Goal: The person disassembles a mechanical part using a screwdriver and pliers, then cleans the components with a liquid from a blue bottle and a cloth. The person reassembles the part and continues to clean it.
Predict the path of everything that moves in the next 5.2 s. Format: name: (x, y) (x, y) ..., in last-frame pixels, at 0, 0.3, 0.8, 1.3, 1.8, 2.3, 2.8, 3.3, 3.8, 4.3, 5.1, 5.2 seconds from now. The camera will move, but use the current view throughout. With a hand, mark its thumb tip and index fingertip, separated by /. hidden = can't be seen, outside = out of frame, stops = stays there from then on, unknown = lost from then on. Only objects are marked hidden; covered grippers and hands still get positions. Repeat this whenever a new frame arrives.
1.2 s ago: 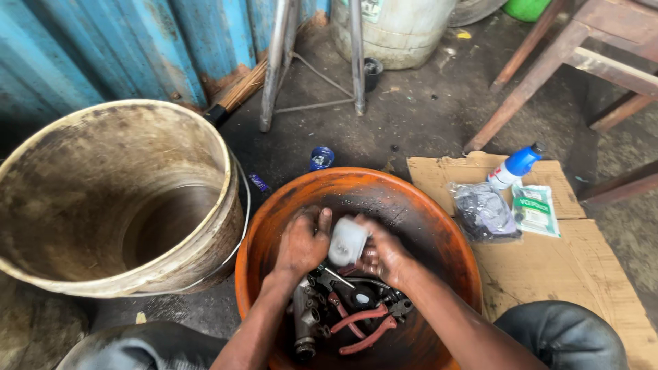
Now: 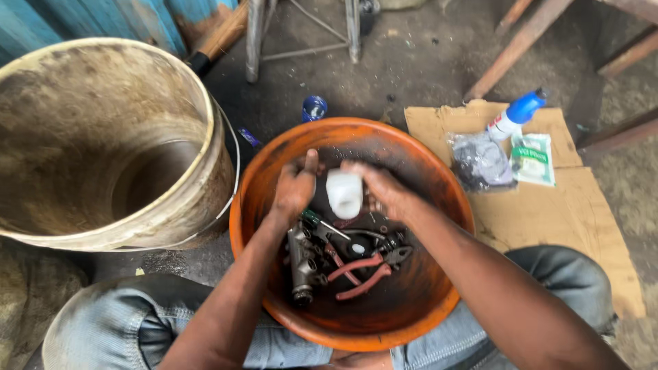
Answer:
white plastic fluid reservoir: (344, 192) (347, 201) (349, 178) (360, 194) (355, 195) (360, 186) (369, 143) (360, 164) (347, 183) (322, 169) (333, 181) (330, 180)
left hand: (314, 155)/(318, 171) (323, 160)/(316, 174) (321, 175)/(314, 179) (323, 169)/(319, 174) (321, 169)/(318, 175) (323, 169)/(319, 174) (323, 171)/(320, 176) (331, 174)/(330, 169) (333, 156)/(344, 180) (308, 171)/(330, 172) (328, 177)/(344, 176) (330, 178)/(346, 171)
right hand: (355, 159)/(344, 171) (356, 165)/(346, 178) (351, 156)/(345, 174) (357, 176)/(352, 184) (363, 164)/(356, 175) (363, 164)/(359, 177) (362, 148)/(374, 124) (355, 156)/(365, 147) (357, 152)/(349, 188) (361, 182)/(368, 186) (338, 198)/(340, 178) (340, 186)/(342, 174)

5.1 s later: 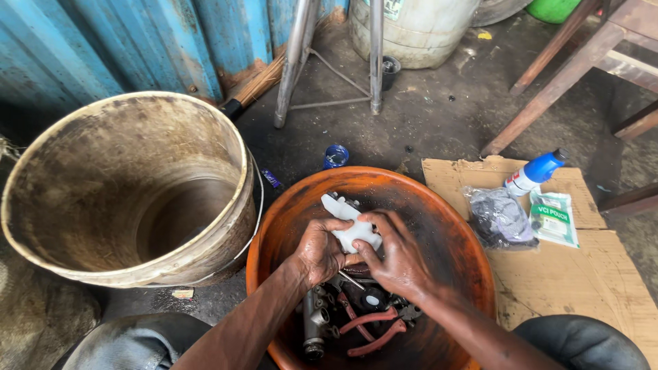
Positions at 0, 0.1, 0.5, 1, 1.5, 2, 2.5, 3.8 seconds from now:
white plastic fluid reservoir: (352, 226) (349, 225) (348, 229) (350, 222) (341, 229) (352, 257) (353, 257) (343, 247)
left hand: (347, 222)/(362, 220) (350, 223)/(365, 216) (350, 215)/(352, 213) (350, 223)/(354, 209) (331, 213)/(353, 217) (348, 230)/(362, 241) (348, 230)/(365, 230) (342, 217)/(357, 230)
right hand: (357, 243)/(359, 224) (359, 232)/(361, 219) (357, 246)/(363, 225) (367, 233)/(366, 223) (375, 227)/(385, 230) (347, 233)/(342, 234) (349, 236)/(347, 205) (360, 246)/(338, 242)

